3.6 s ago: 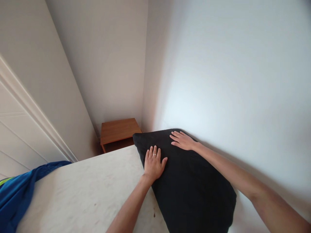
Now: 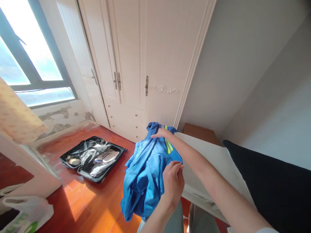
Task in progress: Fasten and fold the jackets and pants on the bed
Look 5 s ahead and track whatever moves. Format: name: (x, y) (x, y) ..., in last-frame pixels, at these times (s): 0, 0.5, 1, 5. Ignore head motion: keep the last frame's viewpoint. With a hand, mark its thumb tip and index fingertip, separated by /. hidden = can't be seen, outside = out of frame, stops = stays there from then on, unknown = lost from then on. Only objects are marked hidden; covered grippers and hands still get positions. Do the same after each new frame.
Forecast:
blue work jacket with white logo: (148, 172) (155, 162) (181, 159) (180, 167)
left hand: (178, 165)/(184, 167) (148, 162)/(150, 160) (152, 155)/(151, 149) (201, 188)/(198, 175)
right hand: (152, 133)/(158, 133) (170, 118)/(170, 118) (230, 96)/(235, 103) unknown

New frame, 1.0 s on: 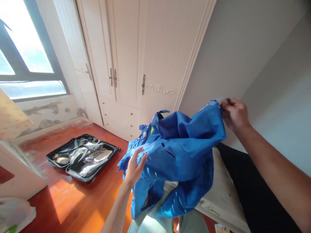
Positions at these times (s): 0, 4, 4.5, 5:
blue work jacket with white logo: (175, 159) (183, 167) (181, 168) (182, 175)
left hand: (146, 154)/(144, 148) (192, 187)/(190, 174) (190, 183)/(190, 175) (172, 171)/(171, 163)

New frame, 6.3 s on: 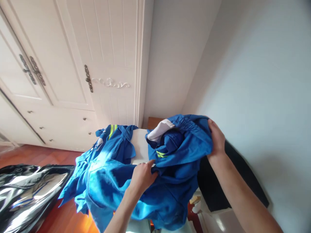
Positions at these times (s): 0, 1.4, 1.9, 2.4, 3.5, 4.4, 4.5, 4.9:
blue work jacket with white logo: (163, 175) (200, 211) (263, 223) hidden (177, 153) (178, 180) (178, 184) (177, 184)
left hand: (155, 170)/(155, 161) (181, 178)/(188, 173) (163, 142)/(153, 142) (164, 72)/(125, 69) (133, 77)/(119, 77) (160, 203)/(157, 203) unknown

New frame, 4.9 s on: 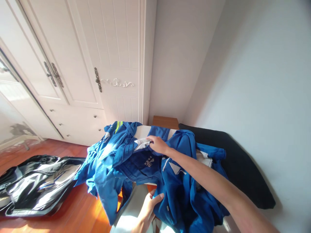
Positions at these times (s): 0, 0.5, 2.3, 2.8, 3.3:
blue work jacket with white logo: (175, 175) (188, 161) (214, 111) (151, 139) (158, 139)
left hand: (163, 191)/(165, 192) (137, 165)/(135, 166) (114, 104)/(114, 95) unknown
right hand: (150, 143)/(145, 139) (254, 104)/(259, 102) unknown

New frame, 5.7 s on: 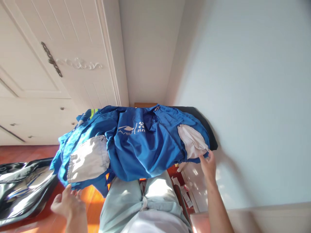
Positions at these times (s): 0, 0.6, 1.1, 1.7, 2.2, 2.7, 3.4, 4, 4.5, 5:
blue work jacket with white logo: (141, 142) (139, 143) (138, 145) (130, 139) stops
right hand: (201, 153)/(208, 149) (211, 154)/(207, 153) (192, 144)/(194, 139) (156, 153)/(153, 152) (154, 153)/(155, 151) (150, 156)/(150, 152) (149, 157)/(150, 151) (148, 158)/(148, 156) (149, 157)/(149, 153) (145, 158)/(144, 154)

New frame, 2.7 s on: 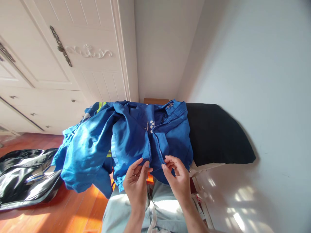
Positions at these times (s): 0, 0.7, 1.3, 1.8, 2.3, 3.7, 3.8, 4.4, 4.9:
left hand: (148, 164)/(142, 160) (149, 166)/(144, 161) (150, 166)/(145, 161) (152, 168)/(149, 163) (152, 167)/(149, 160) (155, 175)/(153, 160) (154, 176)/(152, 160) (152, 180)/(149, 166) (157, 170)/(158, 164)
right hand: (164, 165)/(164, 159) (162, 165)/(164, 157) (160, 165)/(160, 162) (163, 165)/(162, 160) (158, 167)/(157, 162) (159, 166)/(156, 156) (159, 166)/(154, 160) (160, 165)/(157, 162) (162, 164)/(157, 164)

